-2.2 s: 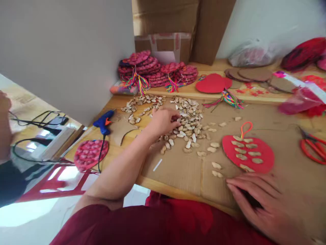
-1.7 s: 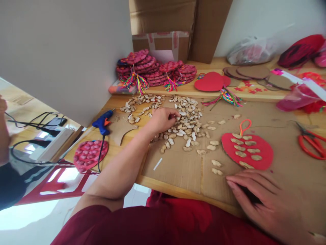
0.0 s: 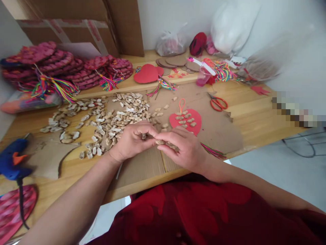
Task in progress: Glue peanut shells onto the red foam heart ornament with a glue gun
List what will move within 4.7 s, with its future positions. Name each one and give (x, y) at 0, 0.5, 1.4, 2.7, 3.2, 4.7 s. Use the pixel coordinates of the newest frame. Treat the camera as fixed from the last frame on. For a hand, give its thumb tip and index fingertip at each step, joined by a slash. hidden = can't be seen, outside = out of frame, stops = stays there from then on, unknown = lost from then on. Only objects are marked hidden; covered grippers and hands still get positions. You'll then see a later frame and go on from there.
tan peanut shell: (159, 142) (198, 135) (209, 132) (162, 145) stops
left hand: (163, 141)/(160, 141) (152, 129)/(152, 129) (119, 115)/(117, 114) (120, 116)/(117, 119) (123, 129)/(123, 124) (121, 136)/(124, 132)
right hand: (161, 146)/(156, 139) (199, 138)/(196, 133) (215, 134)/(209, 131) (164, 145)/(165, 143) (181, 149)/(180, 151) (181, 153)/(178, 153)

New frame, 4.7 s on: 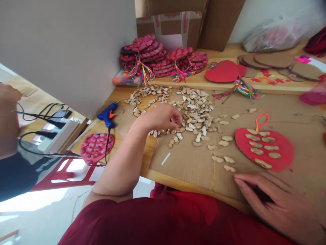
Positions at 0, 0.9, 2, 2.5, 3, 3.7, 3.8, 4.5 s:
left hand: (177, 129)/(180, 126) (176, 125)/(179, 124) (161, 107)/(162, 108) (168, 100)/(173, 96) (173, 104)/(178, 102) (199, 119)/(199, 113) (196, 114)/(196, 113) (176, 92)/(181, 91)

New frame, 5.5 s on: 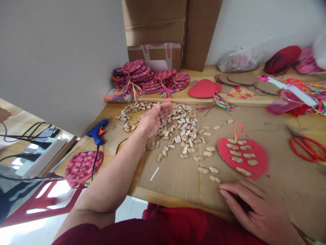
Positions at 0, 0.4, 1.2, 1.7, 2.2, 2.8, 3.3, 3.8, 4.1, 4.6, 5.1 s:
plump tan peanut shell: hidden hidden (193, 123) (195, 119) (187, 124) (190, 125) (187, 126) (189, 147) (185, 177) stops
pale peanut shell half: hidden hidden hidden (175, 114) (181, 120) (183, 123) (181, 123) (181, 121) hidden hidden hidden
left hand: (160, 102)/(170, 104) (163, 104)/(169, 104) (166, 105)/(175, 113) (180, 115)/(180, 113) (188, 128)/(187, 118) (190, 131)/(188, 121) (188, 131)/(187, 120) (178, 126)/(181, 120) (175, 123)/(177, 122) (169, 120)/(174, 117) (164, 119)/(169, 117)
right hand: (225, 191)/(222, 190) (225, 190)/(222, 190) (196, 125)/(190, 123) (191, 120)/(191, 119) (184, 127)/(182, 124) (185, 128)/(189, 124) (184, 129)/(187, 127) (187, 150)/(186, 148) (190, 175)/(179, 179) (192, 171)/(187, 173) (200, 129)/(196, 128)

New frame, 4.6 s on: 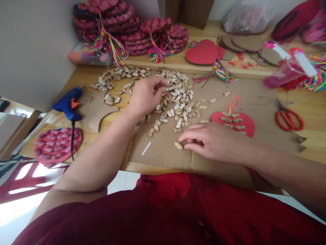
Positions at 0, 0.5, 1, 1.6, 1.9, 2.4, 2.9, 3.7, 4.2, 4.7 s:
small tan peanut shell: hidden hidden hidden hidden hidden hidden hidden hidden (156, 85) (163, 79)
left hand: (162, 91)/(167, 87) (156, 89)/(161, 88) (159, 90)/(162, 89) (152, 85)/(158, 80) (138, 83)/(142, 80) (130, 88)/(137, 86) (126, 88)/(130, 85) (121, 84)/(125, 81) (131, 78)/(140, 76) (134, 78)/(142, 78)
right hand: (185, 144)/(180, 147) (196, 103)/(192, 102) (196, 87)/(189, 87) (196, 79)/(188, 79) (194, 80)/(189, 78) (179, 82)/(176, 83) (147, 88)/(146, 88) (137, 107)/(131, 104) (154, 87)/(155, 87) (156, 78)/(166, 81)

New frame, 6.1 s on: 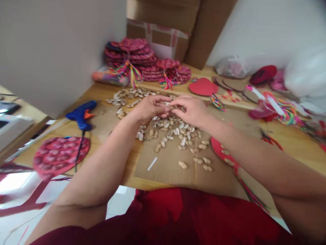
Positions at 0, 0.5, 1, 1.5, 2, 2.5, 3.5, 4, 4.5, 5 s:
small tan peanut shell: (169, 105) (171, 108) (193, 118) (234, 139) (240, 163) stops
left hand: (172, 112)/(172, 103) (171, 112)/(175, 107) (158, 99)/(159, 97) (158, 103)/(156, 100) (158, 104)/(154, 99) (158, 105)/(154, 101) (158, 106)/(155, 102) (157, 105)/(153, 100) (155, 109)/(149, 103) (155, 108)/(150, 105)
right hand: (171, 109)/(167, 107) (176, 113)/(173, 112) (196, 120)/(193, 119) (238, 141)/(234, 138) (245, 164)/(239, 161) (244, 164)/(237, 162) (244, 164)/(238, 162) (255, 162)/(250, 162) (265, 159)/(258, 165) (251, 158)/(246, 156)

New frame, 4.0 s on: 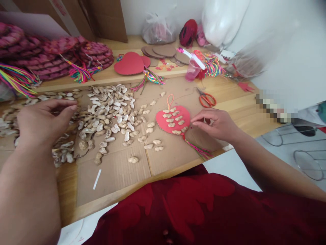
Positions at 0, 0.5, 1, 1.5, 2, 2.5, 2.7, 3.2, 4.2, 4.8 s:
left hand: (76, 108)/(73, 103) (80, 113)/(74, 108) (80, 112)/(77, 109) (80, 112)/(77, 110) (81, 112)/(77, 110) stops
right hand: (193, 123)/(191, 124) (200, 116)/(199, 123) (191, 120)/(188, 120) (183, 121)/(180, 121) (183, 123)/(181, 123) (179, 123)/(177, 123) (174, 125)/(172, 125) (174, 126)/(175, 127) (183, 123)/(181, 124) (175, 127)/(174, 127)

